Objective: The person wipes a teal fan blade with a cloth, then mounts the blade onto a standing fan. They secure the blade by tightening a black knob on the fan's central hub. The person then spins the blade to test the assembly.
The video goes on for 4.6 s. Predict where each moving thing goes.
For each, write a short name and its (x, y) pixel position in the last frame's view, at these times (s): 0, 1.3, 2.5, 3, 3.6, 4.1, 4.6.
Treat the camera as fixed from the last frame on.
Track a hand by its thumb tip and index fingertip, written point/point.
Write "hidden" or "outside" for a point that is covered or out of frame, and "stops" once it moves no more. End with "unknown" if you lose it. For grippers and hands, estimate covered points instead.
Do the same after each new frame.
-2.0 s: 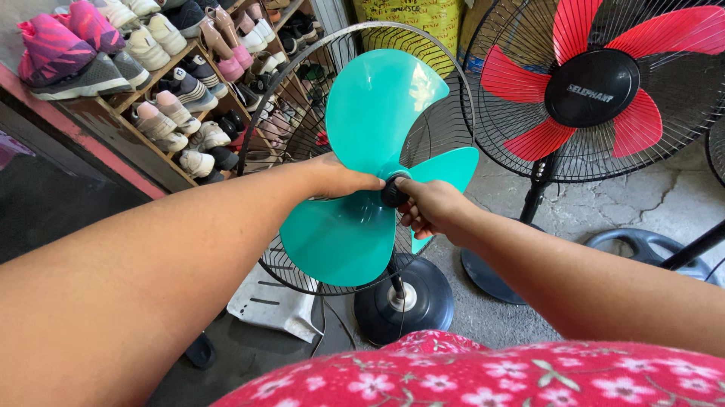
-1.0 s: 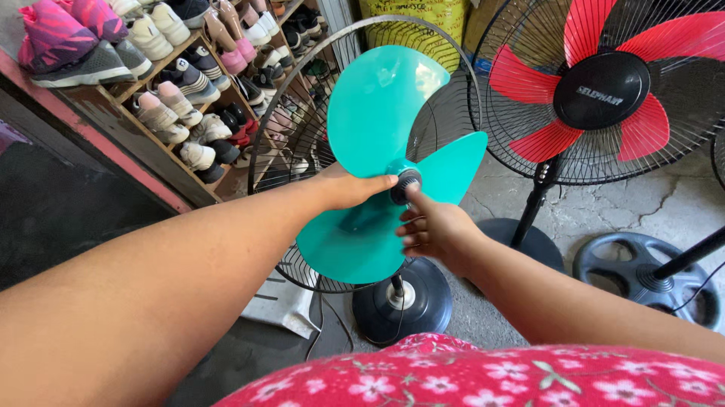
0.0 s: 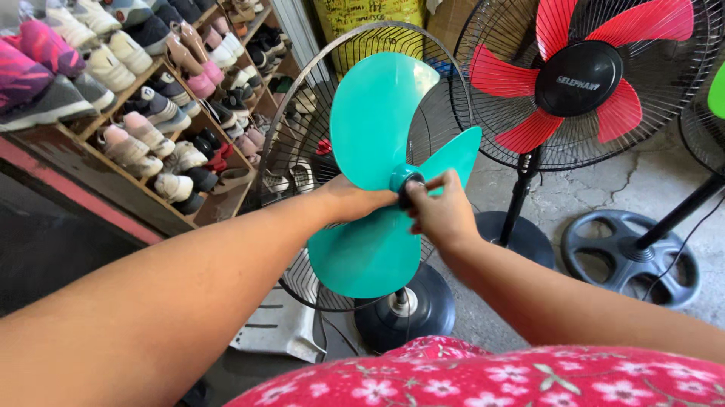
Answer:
teal fan blade: (391, 179) (395, 174) (401, 183) (406, 184) (399, 183) (393, 175) (396, 190)
black hub knob: (411, 191) (413, 188) hidden hidden hidden hidden (477, 202)
black standing fan with white collar: (400, 294) (400, 294) (400, 294) (369, 163) (374, 167) (345, 157) (388, 276)
left hand: (394, 198)/(395, 186) (395, 203)/(395, 191) (296, 25)/(314, 47) (328, 116)/(338, 126) (353, 125)/(358, 133) (341, 127)/(345, 135) (239, 15)/(238, 3)
right hand: (409, 188)/(425, 187) (411, 180)/(429, 187) (416, 205)/(421, 164) (403, 211)/(431, 170) (389, 207)/(417, 174) (376, 199)/(410, 188) (466, 164)/(467, 176)

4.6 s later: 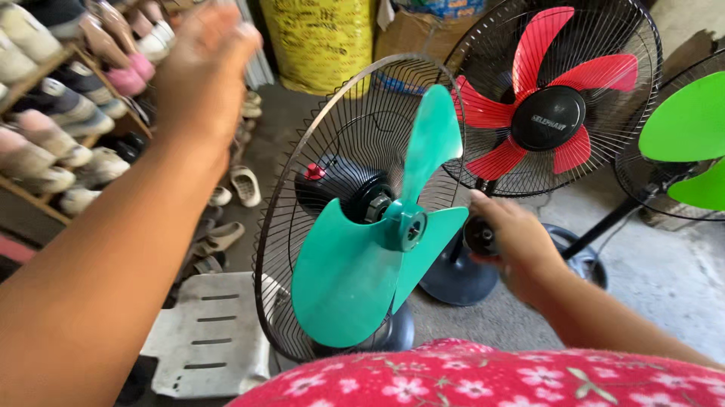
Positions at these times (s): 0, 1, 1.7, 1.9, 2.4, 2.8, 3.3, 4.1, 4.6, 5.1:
teal fan blade: (398, 224) (396, 221) (390, 222) (389, 221) (389, 220) (396, 213) (399, 211) (400, 201) (397, 200) (394, 205)
black hub knob: (481, 236) (457, 247) (452, 247) (459, 245) (455, 240) (469, 236) (465, 232) (447, 224) (460, 223) (448, 236)
left hand: (251, 40)/(243, 23) (434, 178)/(399, 177) (415, 173)/(393, 178) (414, 172)/(393, 182) (409, 178)/(388, 189) (410, 173)/(395, 189) (406, 176)/(393, 193) (411, 223)/(387, 211) (407, 226)/(390, 213) (399, 223)/(383, 219)
right hand: (473, 201)/(467, 209) (433, 230)/(440, 221) (417, 232)/(427, 225) (414, 237)/(429, 224) (416, 223)/(430, 229) (417, 232)/(436, 224) (421, 222)/(433, 218) (430, 209)/(421, 192) (429, 207)/(436, 190) (424, 214)/(417, 233)

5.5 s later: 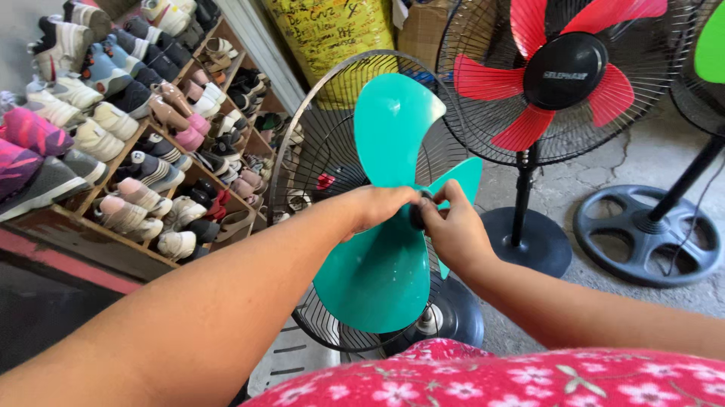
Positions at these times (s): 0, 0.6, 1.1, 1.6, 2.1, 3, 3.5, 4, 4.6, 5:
teal fan blade: (404, 188) (423, 186) (411, 185) (419, 189) (413, 191) (476, 221) (476, 221) (415, 215) (355, 194) (350, 194)
black hub knob: (419, 213) (435, 202) (408, 223) (412, 216) (417, 208) (490, 223) (490, 223) (429, 215) (363, 196) (353, 200)
black standing fan with white collar: (426, 311) (426, 311) (344, 196) (348, 196) (346, 193) (502, 308) (502, 308) (448, 291) (395, 249) (390, 244)
left hand: (413, 200)/(401, 202) (423, 192)/(415, 198) (427, 210)/(428, 210) (427, 223)/(427, 219) (415, 226)/(417, 224) (423, 193)/(408, 201) (350, 205)/(320, 180) (289, 228)/(286, 208) (234, 160)/(242, 139) (231, 167)/(221, 150)
right hand: (420, 201)/(434, 206) (449, 188)/(438, 224) (432, 183)/(436, 209) (444, 187)/(445, 204) (429, 186)/(437, 202) outside outside outside (660, 109)/(636, 132) outside/(703, 178)

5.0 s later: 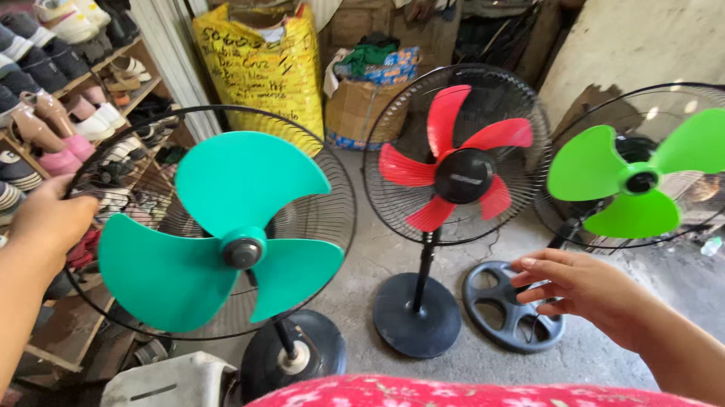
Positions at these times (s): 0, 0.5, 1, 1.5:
teal fan blade: (240, 246) (215, 249) stops
black hub knob: (241, 253) (222, 261) (222, 261) hidden
black standing fan with white collar: (268, 305) outside stops
left hand: (93, 203)/(86, 182) (156, 358)/(171, 345) (333, 316)/(372, 302) (282, 335)/(351, 296)
right hand: (530, 260)/(517, 269) outside/(722, 301) outside/(685, 267) outside/(634, 276)

